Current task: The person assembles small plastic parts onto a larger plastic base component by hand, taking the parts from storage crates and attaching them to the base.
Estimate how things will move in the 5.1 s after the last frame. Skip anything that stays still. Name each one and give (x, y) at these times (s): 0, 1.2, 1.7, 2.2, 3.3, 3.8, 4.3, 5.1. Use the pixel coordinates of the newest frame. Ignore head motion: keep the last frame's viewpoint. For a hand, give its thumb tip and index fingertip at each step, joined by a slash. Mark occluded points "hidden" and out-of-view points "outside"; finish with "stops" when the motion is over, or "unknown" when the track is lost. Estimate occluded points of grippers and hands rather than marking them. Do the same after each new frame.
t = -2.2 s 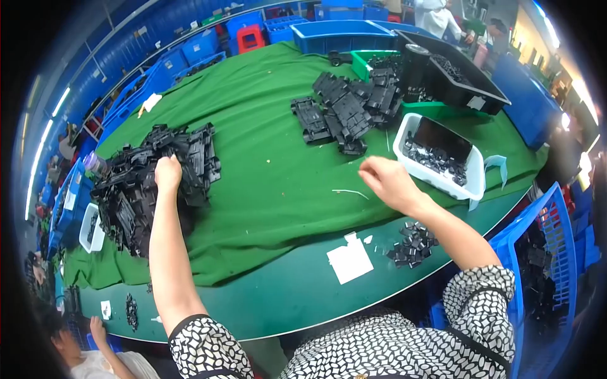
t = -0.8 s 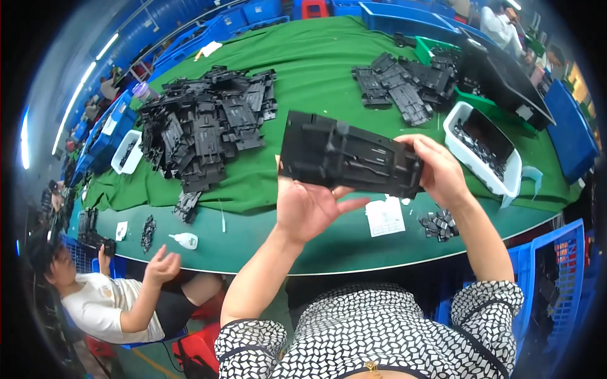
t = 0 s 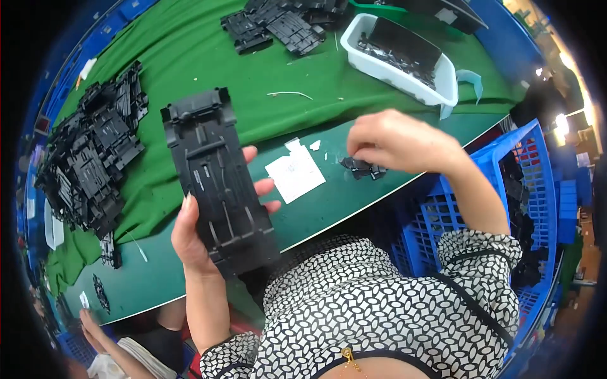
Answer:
black plastic toy car chassis: (218, 180) (215, 185) (215, 185) (217, 186) (214, 184) (211, 178) (212, 180) (204, 186)
small black plastic tab: hidden (324, 161) (303, 162) (302, 173) (294, 166) (282, 201) (275, 217) (276, 224)
left hand: (182, 199)/(235, 150) (179, 183)/(209, 147) (178, 186)/(212, 149) (180, 184)/(210, 150) (166, 186)/(207, 146) (155, 189)/(204, 141) (146, 203)/(197, 142) (142, 227)/(194, 145)
right hand: (363, 157)/(358, 151) (331, 158)/(329, 157) (313, 161)/(308, 153) (314, 172)/(307, 167) (297, 156)/(300, 160) (298, 203)/(287, 195) (305, 223)/(284, 213) (305, 228)/(285, 221)

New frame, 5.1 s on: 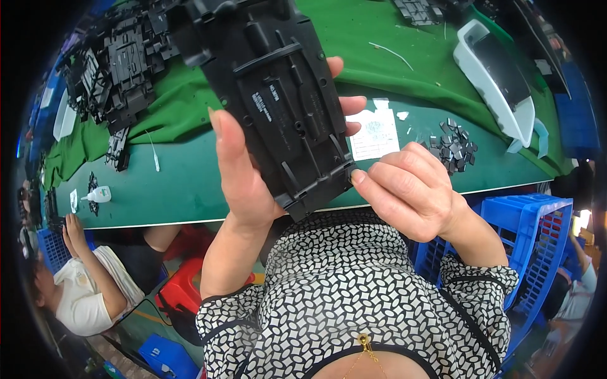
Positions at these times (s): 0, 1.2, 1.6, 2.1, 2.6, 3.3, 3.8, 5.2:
black plastic toy car chassis: (277, 102) (250, 99) (269, 92) (272, 95) (274, 97) (271, 99) (271, 99) (278, 97)
small black plastic tab: (349, 176) (321, 160) (328, 153) (331, 154) (334, 154) (333, 145) (333, 145) (338, 145)
small black plastic tab: hidden hidden hidden (449, 122) (444, 127) (402, 131) (382, 136) (364, 147)
left hand: (194, 116)/(300, 51) (174, 100)/(244, 48) (214, 86)/(270, 51) (219, 89)/(276, 60) (220, 91)/(277, 62) (220, 89)/(279, 56) (220, 89)/(280, 59) (229, 80)/(295, 57)
right hand: (374, 193)/(366, 178) (413, 170)/(412, 161) (453, 130)/(452, 119) (454, 129)/(453, 119) (454, 126)/(449, 123) (410, 131)/(405, 126) (392, 135)/(395, 133) (375, 149)/(371, 145)

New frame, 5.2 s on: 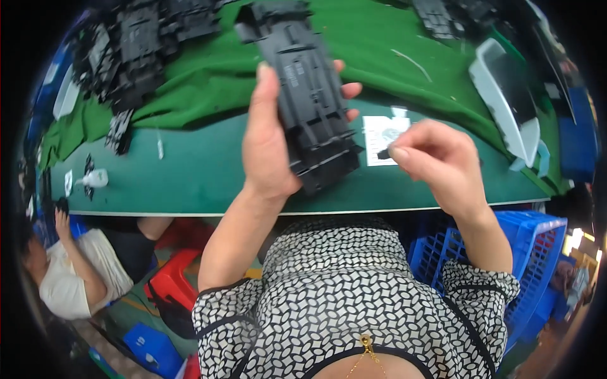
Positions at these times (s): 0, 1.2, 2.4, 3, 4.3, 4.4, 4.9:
black plastic toy car chassis: (302, 93) (324, 98) (274, 49) outside hidden hidden hidden
black plastic toy car chassis: outside outside outside outside (293, 54) (313, 83) (307, 97)
small black plastic tab: (384, 153) (323, 185) (314, 175) hidden hidden hidden hidden
left hand: (254, 68)/(322, 54) (273, 73)/(338, 53) (270, 101)/(292, 34) outside outside/(360, 36) (299, 16)/(377, 76) (282, 100)/(333, 75)
right hand: (395, 157)/(391, 152) (354, 192)/(337, 186) (328, 176)/(328, 188) (403, 165)/(394, 173) (428, 64)/(419, 53) (433, 73)/(428, 72) (467, 146)/(463, 137)

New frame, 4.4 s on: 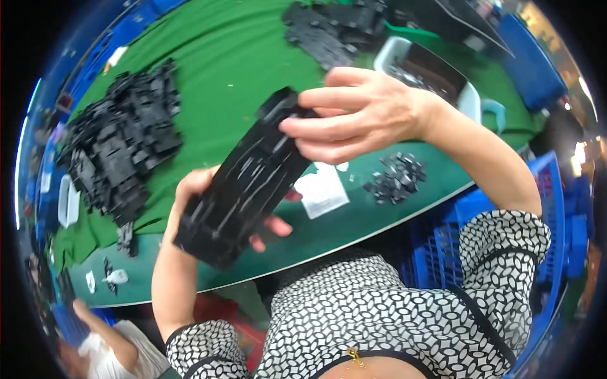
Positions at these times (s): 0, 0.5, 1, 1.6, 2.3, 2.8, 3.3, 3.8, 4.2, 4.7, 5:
black plastic toy car chassis: (249, 178) (244, 195) (247, 191) (245, 195) (245, 195) (245, 194) (244, 196) (242, 200) (239, 204) (237, 205) (228, 210)
small black plastic tab: hidden hidden (392, 155) (347, 180) (325, 187) (329, 191) (321, 207) (307, 239) (304, 239) stops
left hand: (203, 159)/(285, 158) (221, 210)/(259, 167) (226, 193)/(263, 164) (224, 192)/(261, 164) (225, 195)/(263, 166) (210, 185)/(256, 162) (197, 187)/(250, 157) (186, 202)/(242, 159) (184, 206)/(242, 158) (180, 219)/(241, 160) (174, 237)/(233, 166)
right hand: (323, 133)/(310, 141) (407, 160)/(400, 155) (398, 160)/(396, 156) (356, 178)/(355, 174) (341, 188)/(336, 183) (332, 187)/(334, 187) (328, 204)/(329, 204) (329, 241)/(316, 236) (327, 242)/(315, 236) (327, 243)/(320, 237) (325, 247)/(316, 241)

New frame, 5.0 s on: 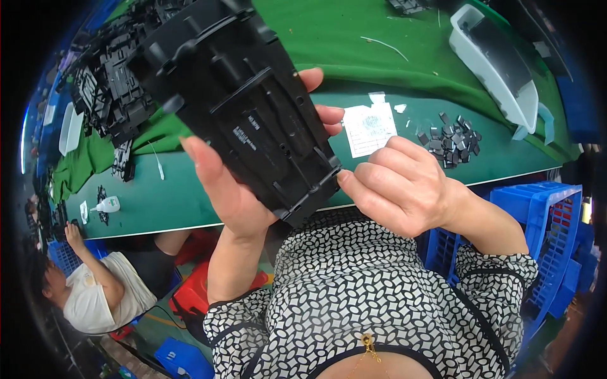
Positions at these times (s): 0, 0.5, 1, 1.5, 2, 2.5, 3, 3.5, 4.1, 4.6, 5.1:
black plastic toy car chassis: (249, 118) (221, 146) (245, 137) (261, 105) (262, 109) stops
small black plastic tab: (337, 172) (339, 170) (339, 167) (332, 159) (332, 161) (331, 157) (330, 153) stops
small black plastic tab: hidden (425, 138) (425, 138) (422, 139) (418, 145) (419, 142) (420, 137) (420, 127) (380, 129) (378, 116) (379, 133)
left hand: (165, 149)/(268, 62) (156, 227)/(263, 83) (159, 208)/(266, 73) (198, 104)/(257, 58) (205, 106)/(263, 64) unknown
right hand: (363, 191)/(357, 181) (349, 180)/(348, 197) (355, 179)/(352, 189) (433, 145)/(437, 136) (426, 147)/(427, 138) (428, 153)/(425, 140) (429, 148)/(423, 136) (428, 129)/(423, 119) (392, 129)/(389, 120) (392, 122)/(392, 115) (389, 133)/(390, 128)

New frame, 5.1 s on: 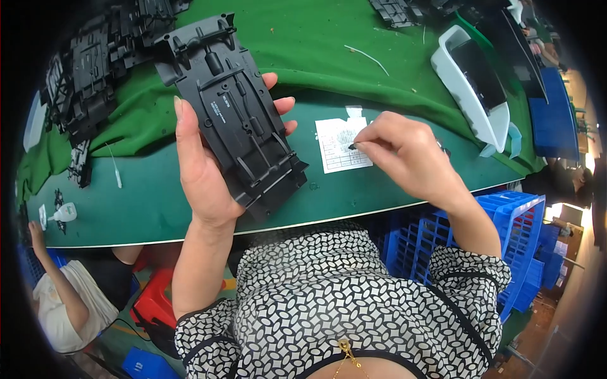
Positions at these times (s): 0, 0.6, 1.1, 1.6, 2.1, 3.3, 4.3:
black plastic toy car chassis: (233, 116) (234, 117) (233, 116) hidden hidden (257, 126) (260, 122)
small black plastic tab: (303, 166) (300, 162) (298, 158) hidden hidden (310, 179) (310, 176)
small black plastic tab: (353, 146) (351, 146) (346, 141) (343, 138) (349, 141) (284, 212) (273, 205)
right hand: (364, 148)/(365, 142) (362, 142)/(365, 146) (365, 144)/(363, 139) (364, 143)/(361, 140) (361, 138)/(363, 142) (309, 212)/(292, 213) (310, 217)/(293, 209)

